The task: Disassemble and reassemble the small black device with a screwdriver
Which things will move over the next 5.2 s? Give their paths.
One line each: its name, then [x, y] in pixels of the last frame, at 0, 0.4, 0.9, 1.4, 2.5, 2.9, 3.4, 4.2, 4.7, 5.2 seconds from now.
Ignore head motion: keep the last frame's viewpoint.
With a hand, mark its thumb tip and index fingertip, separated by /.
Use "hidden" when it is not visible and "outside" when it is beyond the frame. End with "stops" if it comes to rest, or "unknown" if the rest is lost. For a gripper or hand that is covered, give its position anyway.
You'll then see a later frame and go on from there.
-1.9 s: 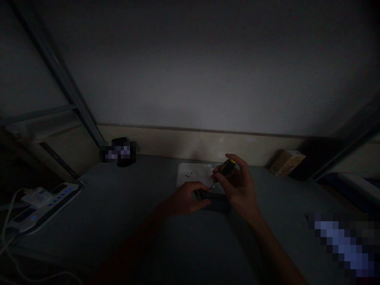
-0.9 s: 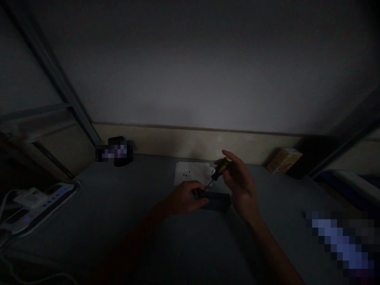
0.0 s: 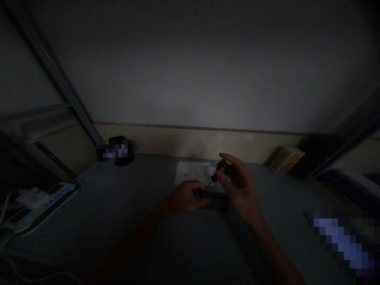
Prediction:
left hand: [208, 202]/[208, 194] [208, 202]/[208, 194] [209, 202]/[208, 194] [209, 202]/[207, 194] [204, 196]/[206, 190] stops
right hand: [217, 172]/[219, 155] [218, 168]/[224, 156] [218, 170]/[223, 154] [220, 168]/[227, 150] stops

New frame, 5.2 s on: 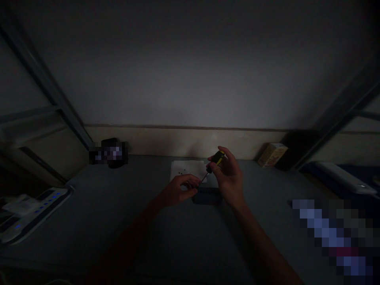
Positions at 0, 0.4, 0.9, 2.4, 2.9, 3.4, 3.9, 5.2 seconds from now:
black and yellow screwdriver: [213, 165] [216, 164] [220, 161] [224, 188] [232, 184] [251, 179] [239, 173] [230, 176]
dark gray device cover: [208, 197] [209, 197] [208, 197] [209, 198] [217, 194] [232, 185] [231, 188] hidden
left hand: [198, 191]/[200, 184] [198, 190]/[200, 185] [190, 176]/[190, 177] [200, 185]/[201, 192] [208, 207]/[212, 185] [195, 204]/[211, 190] [207, 208]/[214, 189] [207, 208]/[214, 191]
right hand: [212, 163]/[218, 148] [214, 162]/[221, 147] [221, 159]/[229, 145] [213, 192]/[219, 192] [222, 186]/[224, 185] [243, 177]/[243, 179] [234, 170]/[244, 166] [222, 175]/[231, 171]

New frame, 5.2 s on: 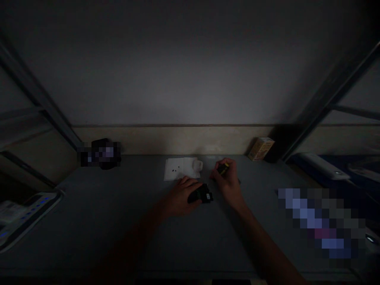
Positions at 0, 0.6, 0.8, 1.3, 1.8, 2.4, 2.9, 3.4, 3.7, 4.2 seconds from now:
black and yellow screwdriver: [220, 170] [217, 171] [210, 169] [213, 172] [212, 172] [212, 172] [213, 172] [208, 171] [208, 170] [212, 172]
right hand: [213, 169]/[221, 165] [211, 169]/[215, 165] [206, 168]/[206, 163] [210, 165]/[207, 164] [209, 167]/[208, 167] [213, 164]/[209, 163] [216, 163]/[211, 163] [211, 166]/[206, 164] [211, 167]/[207, 158] [209, 169]/[208, 157]

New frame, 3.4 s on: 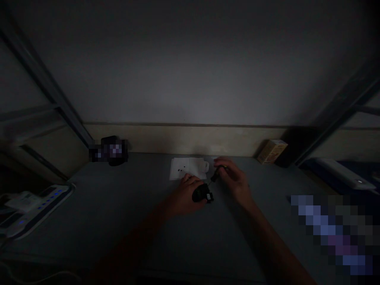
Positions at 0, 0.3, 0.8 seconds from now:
right hand: [219, 169]/[214, 166] [220, 169]/[215, 160] [216, 171]/[216, 158]

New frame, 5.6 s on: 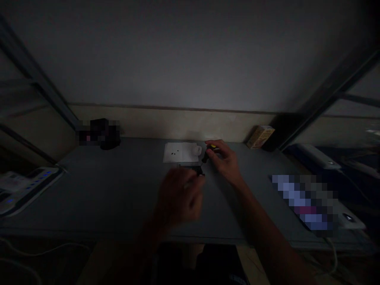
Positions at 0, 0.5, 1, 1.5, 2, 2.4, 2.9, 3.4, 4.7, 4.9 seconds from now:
black and yellow screwdriver: [208, 154] [209, 155] [211, 154] [217, 153] [210, 152] stops
small black device: [192, 171] [197, 174] [200, 174] [205, 174] [198, 173] stops
left hand: [201, 182]/[203, 174] [203, 186]/[205, 167] [208, 184]/[205, 170] [214, 183]/[211, 170] [207, 182]/[203, 169] [206, 182]/[204, 167] stops
right hand: [208, 151]/[205, 145] [208, 151]/[207, 150] [210, 148]/[209, 148] [217, 146]/[214, 146] [210, 150]/[209, 143] [208, 151]/[208, 148] [210, 148]/[210, 148] [210, 148]/[211, 149] [214, 148]/[209, 144] [211, 149]/[210, 147]

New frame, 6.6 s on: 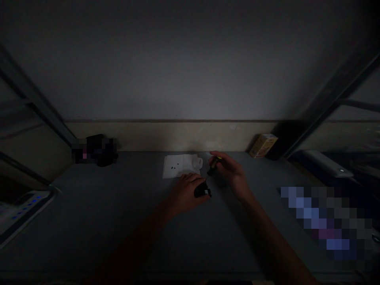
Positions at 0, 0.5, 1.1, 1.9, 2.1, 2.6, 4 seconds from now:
right hand: [216, 163]/[211, 155] [213, 162]/[218, 157] [209, 165]/[213, 160] stops

